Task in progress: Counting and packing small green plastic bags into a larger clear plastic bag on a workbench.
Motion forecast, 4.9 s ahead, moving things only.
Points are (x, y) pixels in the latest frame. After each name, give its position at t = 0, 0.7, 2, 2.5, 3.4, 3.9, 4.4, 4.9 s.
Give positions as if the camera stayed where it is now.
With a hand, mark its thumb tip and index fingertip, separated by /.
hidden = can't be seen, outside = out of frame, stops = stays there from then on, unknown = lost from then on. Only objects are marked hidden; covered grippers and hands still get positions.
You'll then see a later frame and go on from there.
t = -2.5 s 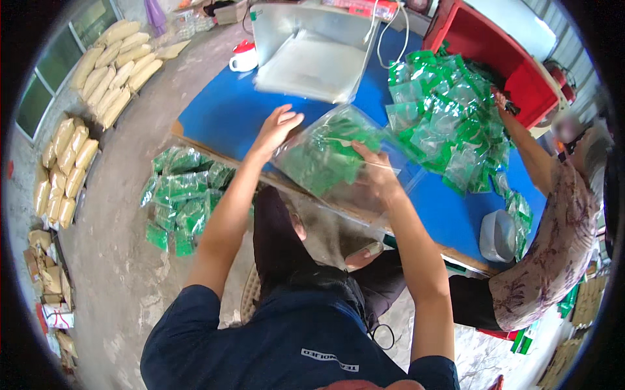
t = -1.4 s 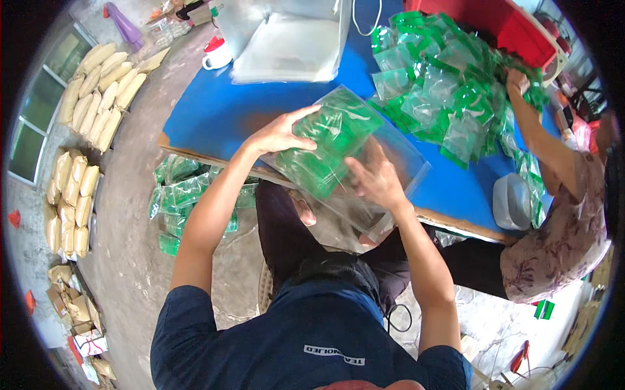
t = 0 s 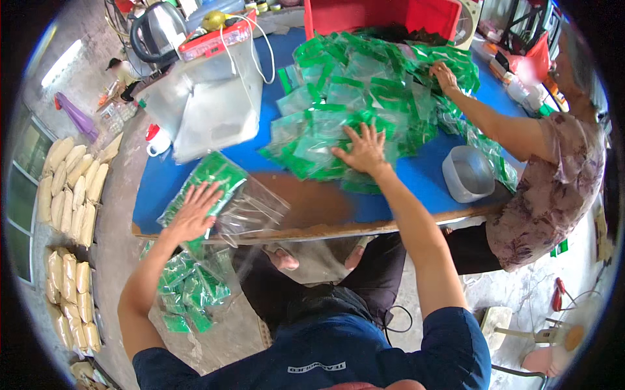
large clear plastic bag with green packets: (225, 203) (200, 199) stops
stack of small green plastic bags: hidden hidden (320, 243) (289, 244) (298, 237) (291, 252) (284, 238) (273, 238)
left hand: (212, 218)/(221, 190) (291, 260)/(295, 262) (323, 257)/(324, 247) (292, 256)/(291, 246) (298, 254)/(301, 237) (295, 269)/(299, 253) (294, 253)/(292, 240) (277, 252)/(279, 241)
right hand: (332, 151)/(348, 126) (359, 146)/(371, 133) (343, 229)/(340, 210) (343, 232)/(337, 215) (350, 196)/(344, 199) (340, 239)/(341, 211) (312, 166)/(317, 144) (298, 200)/(295, 175)

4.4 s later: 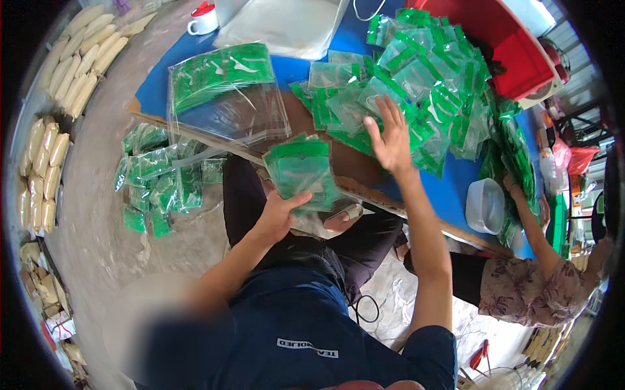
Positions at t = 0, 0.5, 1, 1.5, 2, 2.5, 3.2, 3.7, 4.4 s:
stack of small green plastic bags: (301, 174) (290, 169) (276, 181) (288, 178) (277, 176) (288, 197) (278, 172) (291, 173) (282, 179)
left hand: (306, 195)/(307, 180) (289, 186)/(293, 175) (276, 202)/(281, 182) (289, 201)/(291, 180) (277, 191)/(281, 179) (288, 212)/(291, 187) (276, 194)/(282, 178) (300, 189)/(302, 176) (282, 199)/(283, 180)
right hand: (368, 118)/(381, 100) (335, 143)/(344, 117) (330, 177)/(340, 136) (339, 128)/(347, 112) (334, 154)/(350, 121) (336, 180)/(329, 183) (335, 167)/(337, 145) (331, 192)/(326, 168) (336, 174)/(356, 137)

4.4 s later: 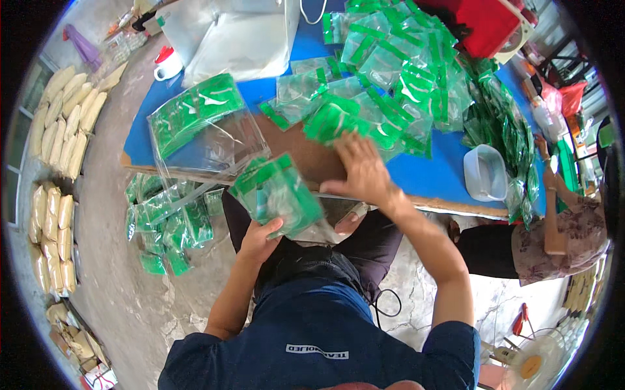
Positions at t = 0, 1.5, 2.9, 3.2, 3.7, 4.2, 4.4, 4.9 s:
right hand: (327, 180)/(339, 138) (362, 146)/(362, 130) (339, 184)/(327, 177) (328, 121)/(334, 103) (318, 192)/(318, 167) (365, 163)/(365, 155) (305, 179)/(297, 186) (284, 87)/(294, 82)

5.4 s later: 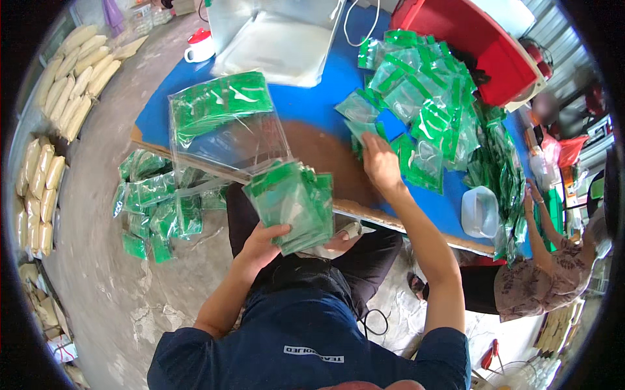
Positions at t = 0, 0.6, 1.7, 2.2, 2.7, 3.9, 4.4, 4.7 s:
stack of small green plastic bags: (291, 206) (296, 203) (295, 200) (315, 211) (300, 204) (351, 158) (340, 151) (339, 153)
left hand: (285, 227)/(291, 205) (299, 228)/(300, 206) (286, 225)/(292, 208) (299, 222)/(309, 213) (296, 226)/(301, 208) (350, 188)/(337, 126) (340, 187)/(334, 131) (334, 192)/(336, 140)
right hand: (366, 151)/(362, 134) (331, 213)/(337, 161) (412, 150)/(421, 144) (370, 219)/(353, 211) (412, 168)/(415, 160) (339, 190)/(368, 147) (335, 189)/(364, 148) (334, 195)/(361, 155)

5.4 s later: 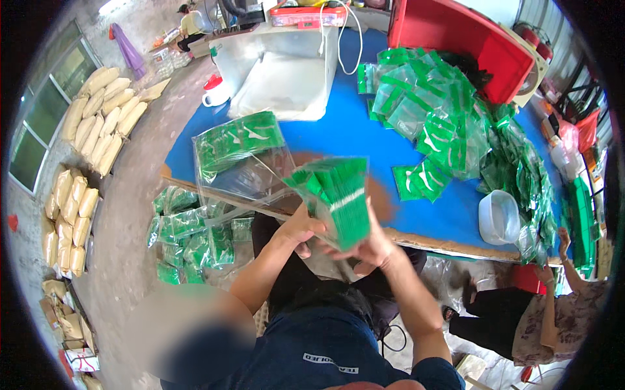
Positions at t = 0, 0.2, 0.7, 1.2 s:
stack of small green plastic bags: (334, 198) (337, 217) (371, 212) (351, 210)
left hand: (322, 227)/(334, 193) (321, 245)/(333, 209) (349, 238)/(332, 194) (322, 197)/(321, 184)
right hand: (370, 197)/(328, 217) (352, 226)/(313, 237) (397, 223)/(365, 215) (349, 228)/(380, 193)

